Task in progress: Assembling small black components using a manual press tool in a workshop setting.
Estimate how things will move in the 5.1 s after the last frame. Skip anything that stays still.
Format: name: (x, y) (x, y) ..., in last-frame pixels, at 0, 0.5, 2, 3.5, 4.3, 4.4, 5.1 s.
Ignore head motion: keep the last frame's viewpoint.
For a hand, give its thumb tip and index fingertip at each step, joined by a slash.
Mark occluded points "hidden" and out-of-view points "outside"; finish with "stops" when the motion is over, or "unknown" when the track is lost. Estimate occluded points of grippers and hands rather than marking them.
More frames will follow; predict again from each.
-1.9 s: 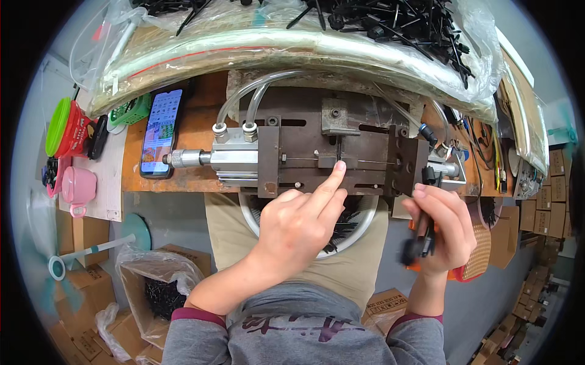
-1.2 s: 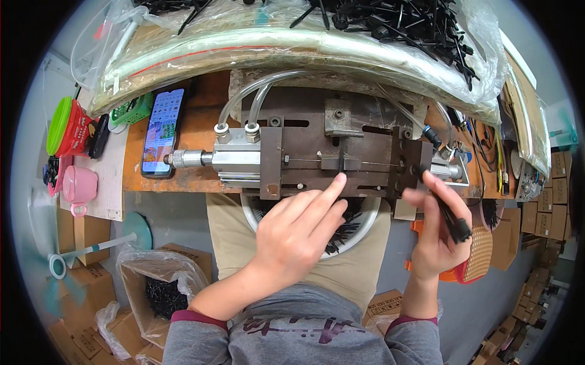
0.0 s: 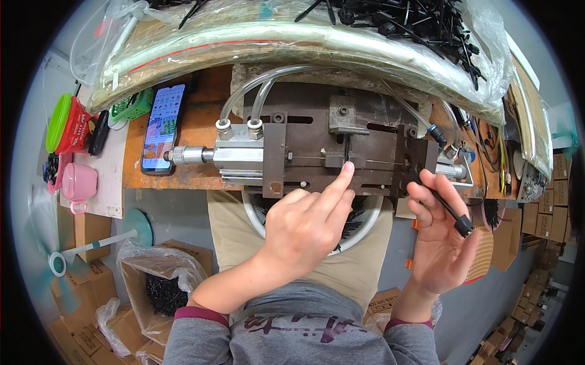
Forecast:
bunch of black plastic pins: (450, 210) (383, 187) hidden hidden hidden hidden hidden
right hand: (486, 232)/(434, 171) (372, 219)/(380, 204) (344, 235)/(338, 230) outside/(504, 349) outside/(508, 359) outside/(507, 360) (492, 272)/(499, 219)

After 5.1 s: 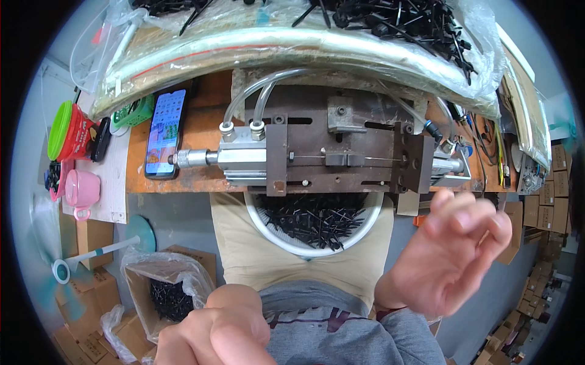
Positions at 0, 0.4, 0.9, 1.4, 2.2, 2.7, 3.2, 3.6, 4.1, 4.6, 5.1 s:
bunch of black plastic pins: hidden hidden (392, 22) (443, 12) (380, 161) (412, 178) (432, 179) (429, 194) (415, 219) (439, 201) (430, 213)
black plastic pin: hidden hidden hidden hidden hidden (352, 234) (344, 155) (345, 152) (340, 167) hidden hidden
left hand: outside (215, 333)/(207, 324) (262, 252)/(249, 248) (233, 230)/(225, 228) (334, 231)/(313, 158) (338, 270)/(338, 242) (340, 213)/(343, 197) (340, 207)/(343, 193) (366, 255)/(377, 211) (336, 218)/(340, 201) (341, 213)/(346, 192)
right hand: (492, 259)/(495, 206) (424, 44)/(414, 20) (404, 32)/(392, 14) (423, 6)/(424, 1) (403, 143)/(395, 128) (428, 166)/(421, 151) (451, 174)/(447, 159) (449, 187)/(446, 172) (436, 208)/(430, 196) (447, 196)/(447, 187) (424, 208)/(434, 203)

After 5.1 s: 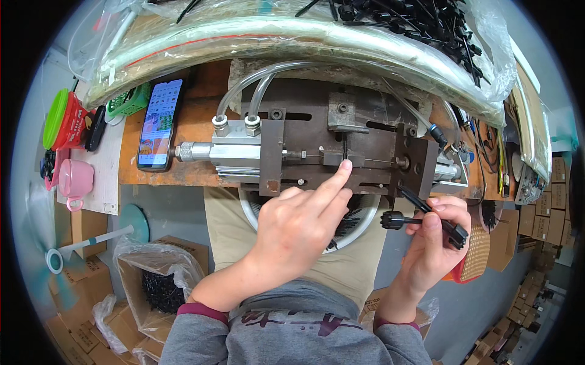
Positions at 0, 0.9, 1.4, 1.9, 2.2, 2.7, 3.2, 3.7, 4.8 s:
bunch of black plastic pins: (430, 221) (427, 222) (393, 227) (423, 212) (380, 206) hidden hidden hidden hidden
black plastic pin: hidden (344, 152) (339, 180) hidden hidden hidden hidden hidden hidden
black plastic pin: hidden hidden (367, 214) (345, 151) (344, 150) hidden hidden hidden hidden
black plastic pin: hidden hidden hidden hidden hidden (344, 150) (345, 168) hidden hidden
bunch of black plastic pins: hidden hidden hidden hidden hidden hidden hidden (381, 21) (434, 35)
left hand: (338, 215)/(344, 193) (334, 211)/(342, 193) (355, 252)/(361, 227) (333, 213)/(341, 194) (332, 212)/(340, 194) (315, 276)/(320, 254) (320, 280)/(323, 257) (321, 284)/(321, 265) (360, 189)/(324, 84)
right hand: (424, 215)/(435, 210) (407, 210)/(422, 200) (380, 218)/(381, 194) (380, 241)/(430, 187) (358, 227)/(378, 214) (340, 210)/(344, 199) (407, 120)/(411, 92) (406, 32)/(388, 8) (459, 24)/(454, 19)

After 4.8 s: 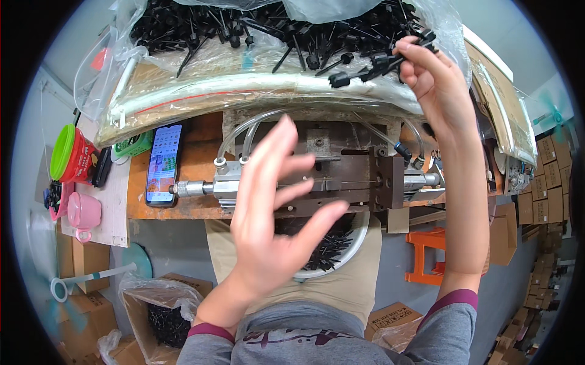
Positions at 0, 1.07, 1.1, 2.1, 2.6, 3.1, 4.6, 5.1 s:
bunch of black plastic pins: (384, 64) (396, 205) (396, 206) (402, 216) (383, 220) (409, 205) (352, 208) hidden
black plastic pin: hidden hidden hidden (322, 177) (323, 196) hidden hidden hidden
black plastic pin: hidden hidden hidden hidden hidden hidden (325, 179) (299, 228)
left hand: (333, 205)/(293, 129) (322, 230)/(324, 215) (321, 230)/(324, 215) (325, 230)/(325, 215) (342, 278)/(356, 259) (324, 235)/(325, 219) (322, 231)/(325, 215) (297, 269)/(294, 249)
right hand: (404, 47)/(400, 43) (414, 190)/(408, 183) (413, 192)/(407, 186) (408, 210)/(406, 206) (375, 224)/(379, 213) (397, 209)/(402, 194) (346, 240)/(348, 224) (328, 229)/(327, 218)

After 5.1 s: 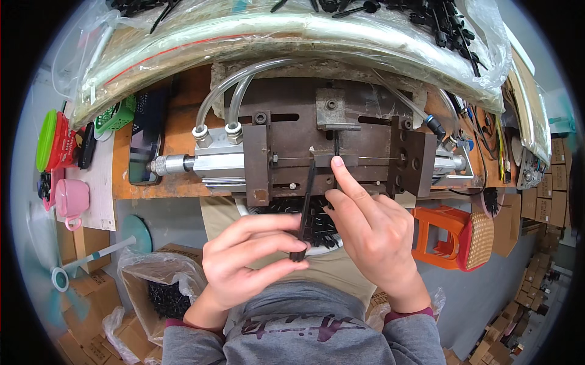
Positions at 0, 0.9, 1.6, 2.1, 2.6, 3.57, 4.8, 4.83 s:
black plastic pin: (336, 148) hidden (414, 226) (372, 239) (347, 250) (360, 231) (327, 253) (327, 253)
left hand: (300, 261)/(298, 239) (313, 311)/(317, 307) (80, 131)/(79, 123) (102, 125)/(99, 120) (134, 91)/(120, 74) (159, 194)/(142, 175) (304, 288)/(312, 272) (304, 288)/(313, 272)
right hand: (339, 211)/(340, 199) (510, 147)/(502, 144) (434, 219)/(415, 213) (383, 231)/(367, 225) (353, 245)/(344, 242) (357, 228)/(356, 214) (349, 220)/(333, 217) (349, 220)/(333, 217)

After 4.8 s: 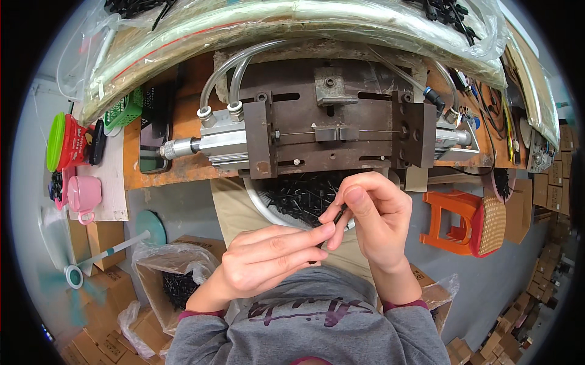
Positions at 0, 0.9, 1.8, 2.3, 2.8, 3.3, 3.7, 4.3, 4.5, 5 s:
black plastic pin: (331, 228) (328, 234) (331, 132) (337, 126) (339, 129) hidden hidden hidden hidden hidden
bunch of black plastic pins: hidden hidden hidden hidden outside outside outside (429, 141) (429, 151) (424, 177)
black plastic pin: hidden hidden hidden hidden hidden hidden hidden (352, 208) (336, 143) (336, 127)
left hand: (310, 266)/(318, 248) (313, 268)/(319, 249) (330, 203)/(338, 183) (333, 187)/(340, 171) (336, 198)/(341, 182) (341, 246)/(346, 212) (349, 211)/(354, 177) (340, 249)/(343, 203) (338, 215)/(336, 187) (334, 189)/(340, 169)
right hand: (351, 193)/(335, 191) (347, 198)/(332, 197) (374, 192)/(367, 184) (444, 47)/(438, 34) outside outside outside (450, 131)/(448, 118) (454, 144)/(454, 131) (418, 186)/(439, 182)

